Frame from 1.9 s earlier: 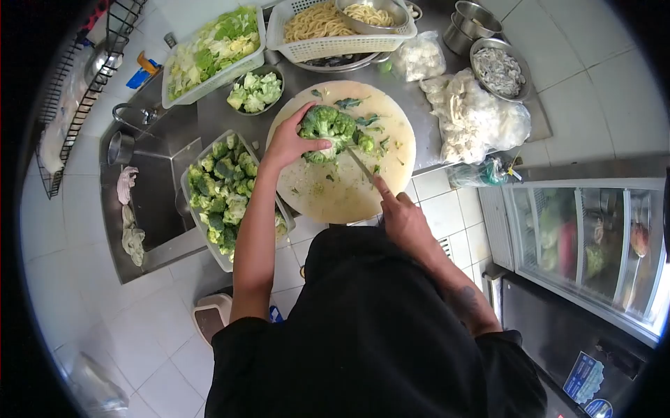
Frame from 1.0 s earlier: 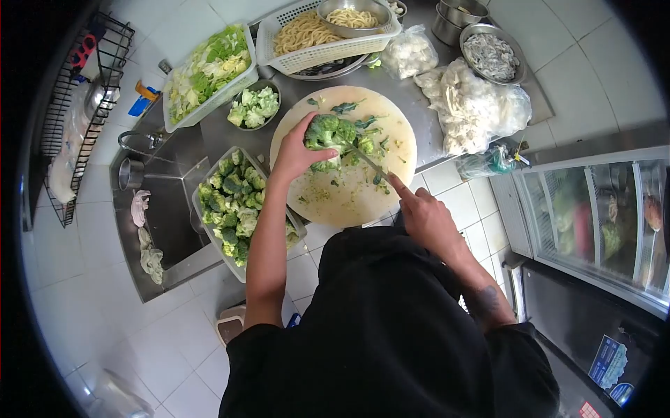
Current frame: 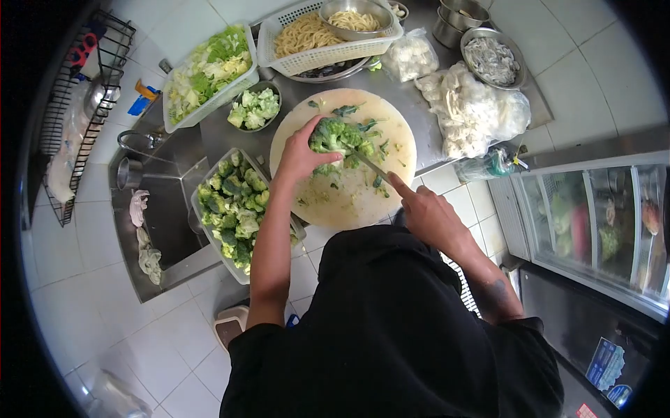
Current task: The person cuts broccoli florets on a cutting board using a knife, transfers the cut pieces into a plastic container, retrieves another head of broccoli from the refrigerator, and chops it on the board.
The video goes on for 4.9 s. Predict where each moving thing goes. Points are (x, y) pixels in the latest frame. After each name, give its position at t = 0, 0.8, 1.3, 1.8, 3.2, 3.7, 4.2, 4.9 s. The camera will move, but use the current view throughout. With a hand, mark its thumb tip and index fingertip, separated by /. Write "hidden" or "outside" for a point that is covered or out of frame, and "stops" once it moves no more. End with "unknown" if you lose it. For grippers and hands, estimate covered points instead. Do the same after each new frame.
kitchen knife: (378, 170) (376, 170) (375, 167) (380, 167) (403, 169) (387, 184) (381, 188) (369, 179)
head of broccoli: (333, 141) (332, 140) (331, 140) (329, 142) (327, 152) (330, 157) (325, 158) (315, 161)
left hand: (339, 157)/(321, 116) (338, 157)/(321, 114) (338, 155)/(318, 114) (334, 154)/(308, 123) (325, 176)/(325, 160) (333, 175)/(326, 170) (331, 180)/(322, 171) (322, 178)/(306, 166)
right hand: (410, 205)/(393, 172) (411, 205)/(392, 169) (409, 204)/(391, 170) (404, 209)/(396, 173) (428, 211)/(425, 179) (416, 223)/(407, 191) (416, 222)/(401, 192) (395, 216)/(387, 183)

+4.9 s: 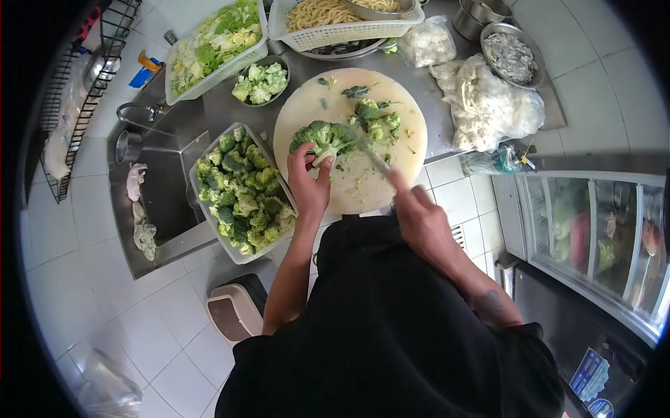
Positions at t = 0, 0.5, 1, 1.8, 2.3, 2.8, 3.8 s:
kitchen knife: (380, 164) (376, 183) (380, 171) (382, 167) (374, 171) (391, 171) (389, 146)
head of broccoli: (322, 141) (305, 142) (307, 137) (323, 139) (325, 143) (322, 141) (333, 149)
left hand: (329, 159)/(312, 145) (313, 151)/(291, 143) (307, 158)/(295, 138) (325, 162)/(318, 152) (325, 167)/(316, 146) (323, 166)/(312, 152) (344, 173)/(332, 164)
right hand: (404, 206)/(399, 171) (404, 216)/(394, 187) (408, 209)/(399, 177) (408, 210)/(398, 177) (408, 211)/(398, 179) (421, 214)/(413, 182) (417, 215)/(413, 179)

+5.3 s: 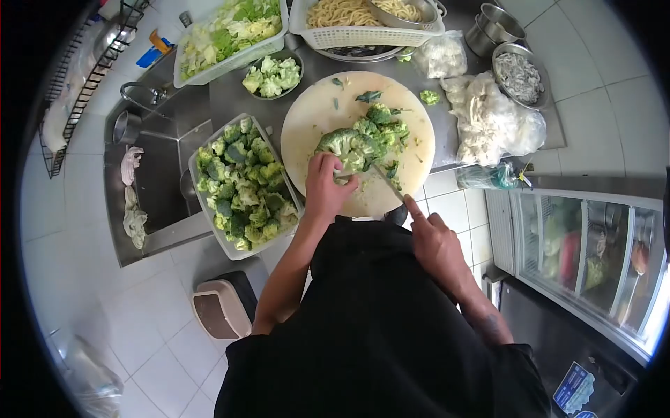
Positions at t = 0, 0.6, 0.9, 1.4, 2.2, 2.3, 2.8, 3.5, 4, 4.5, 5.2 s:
kitchen knife: (390, 186) (374, 178) (377, 172) (391, 189) (412, 167) (413, 168) (393, 180) (393, 174) (392, 179) (388, 170) (382, 163)
head of broccoli: (347, 152) (322, 140) (327, 145) (313, 128) (319, 144) (318, 147) (315, 151) (315, 145) (318, 153) (316, 126) (307, 121)
left hand: (351, 177)/(338, 169) (318, 152)/(307, 157) (323, 155)/(312, 160) (322, 157)/(305, 163) (317, 164)/(305, 157) (315, 168)/(305, 160) (305, 164)/(294, 161) (325, 156)/(307, 138) (318, 173)/(305, 162) (325, 159)/(315, 143) (298, 140)/(290, 138)
right hand: (418, 229)/(411, 197) (403, 224)/(396, 190) (408, 217)/(401, 182) (417, 232)/(411, 201) (433, 215)/(433, 182) (434, 217)/(433, 184) (420, 223)/(415, 191) (421, 216)/(416, 183) (422, 220)/(417, 189) (421, 220)/(416, 184) (412, 216)/(408, 180)

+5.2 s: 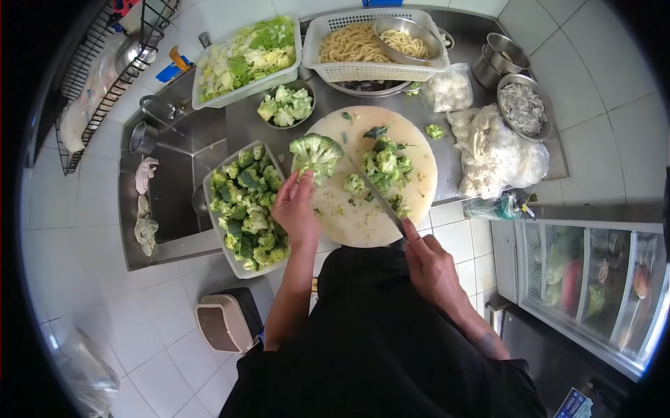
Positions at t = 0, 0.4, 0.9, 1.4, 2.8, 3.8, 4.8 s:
kitchen knife: (382, 201) (382, 200) (388, 211) (381, 211) (336, 197) (443, 222) (420, 209)
head of broccoli: (316, 156) (324, 157) (307, 151) (322, 183) (335, 163) stops
handful of broccoli florets: hidden hidden hidden hidden (379, 155) (388, 147) (256, 168)
left hand: (306, 175)/(299, 171) (318, 180)/(310, 175) (305, 178)/(296, 174) (307, 200)/(304, 194) (300, 188)/(284, 172) (383, 164)/(400, 146) (275, 161)/(266, 143)
right hand: (408, 251)/(405, 218) (407, 245)/(403, 210) (416, 258)/(410, 229) (409, 252)/(403, 222) (372, 229)/(357, 202) (442, 267)/(453, 242) (434, 249)/(436, 221)

